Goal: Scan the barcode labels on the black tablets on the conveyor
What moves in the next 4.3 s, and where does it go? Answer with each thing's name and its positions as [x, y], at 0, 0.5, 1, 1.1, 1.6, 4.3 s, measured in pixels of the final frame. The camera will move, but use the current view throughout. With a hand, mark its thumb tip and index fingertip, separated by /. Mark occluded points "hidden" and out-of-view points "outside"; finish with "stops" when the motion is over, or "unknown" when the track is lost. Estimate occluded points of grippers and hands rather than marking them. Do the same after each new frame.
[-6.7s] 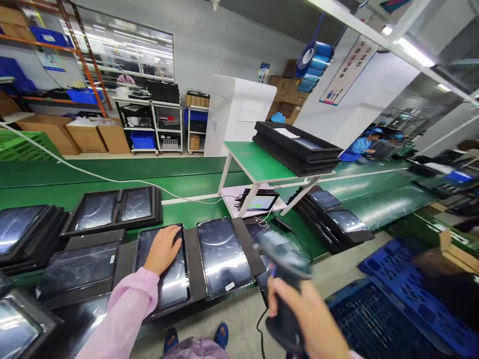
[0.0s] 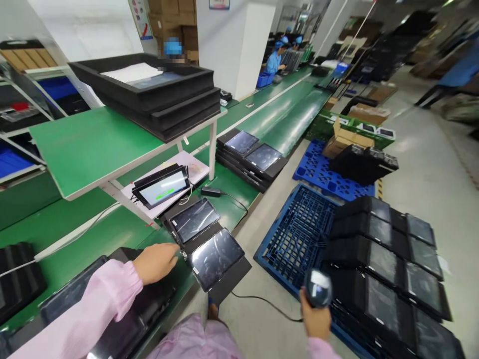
handheld barcode scanner: [317, 291] outside hidden outside outside outside
black foam tray with two tablets: [105, 309] [105, 309] [105, 309] [105, 309] [105, 309] [110, 344]
left hand: [174, 257]/[178, 255] outside outside outside outside outside

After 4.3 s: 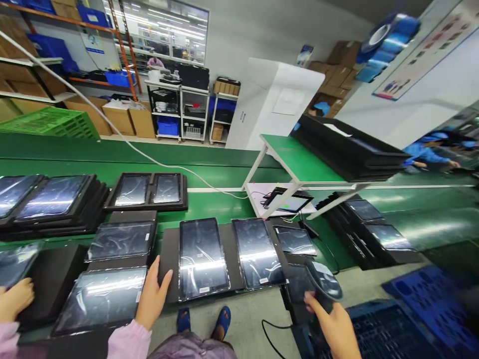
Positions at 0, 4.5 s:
handheld barcode scanner: [324, 294] [390, 308]
black foam tray with two tablets: [230, 256] [297, 263]
left hand: [169, 270]/[160, 255] [300, 211]/[291, 209]
right hand: [306, 294]/[307, 295] [350, 280]/[343, 275]

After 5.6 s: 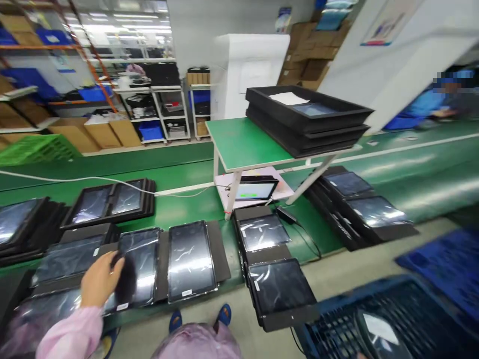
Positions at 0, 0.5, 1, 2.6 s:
left hand: [124, 258]/[120, 252] [111, 273]/[113, 258] [112, 267]/[117, 253] [112, 273]/[119, 260]

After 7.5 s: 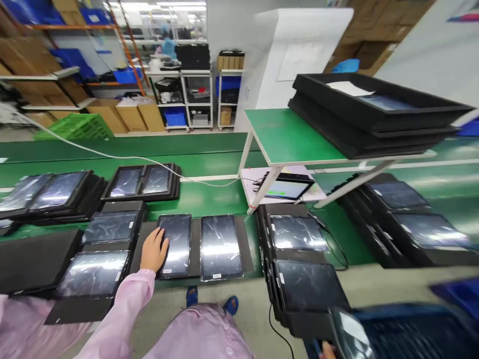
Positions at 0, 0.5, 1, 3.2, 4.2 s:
handheld barcode scanner: hidden outside hidden hidden [165, 309]
left hand: [165, 239]/[163, 230] [166, 235]/[164, 225] [163, 236]/[161, 225] [146, 247]/[154, 238] [144, 246]/[151, 236]

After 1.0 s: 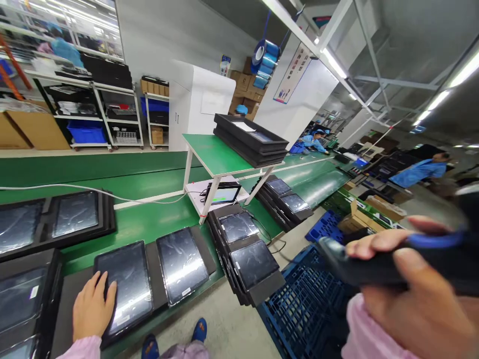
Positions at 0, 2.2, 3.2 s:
left hand: [114, 282]/[107, 271] [87, 310]/[97, 293] [83, 309]/[92, 292]

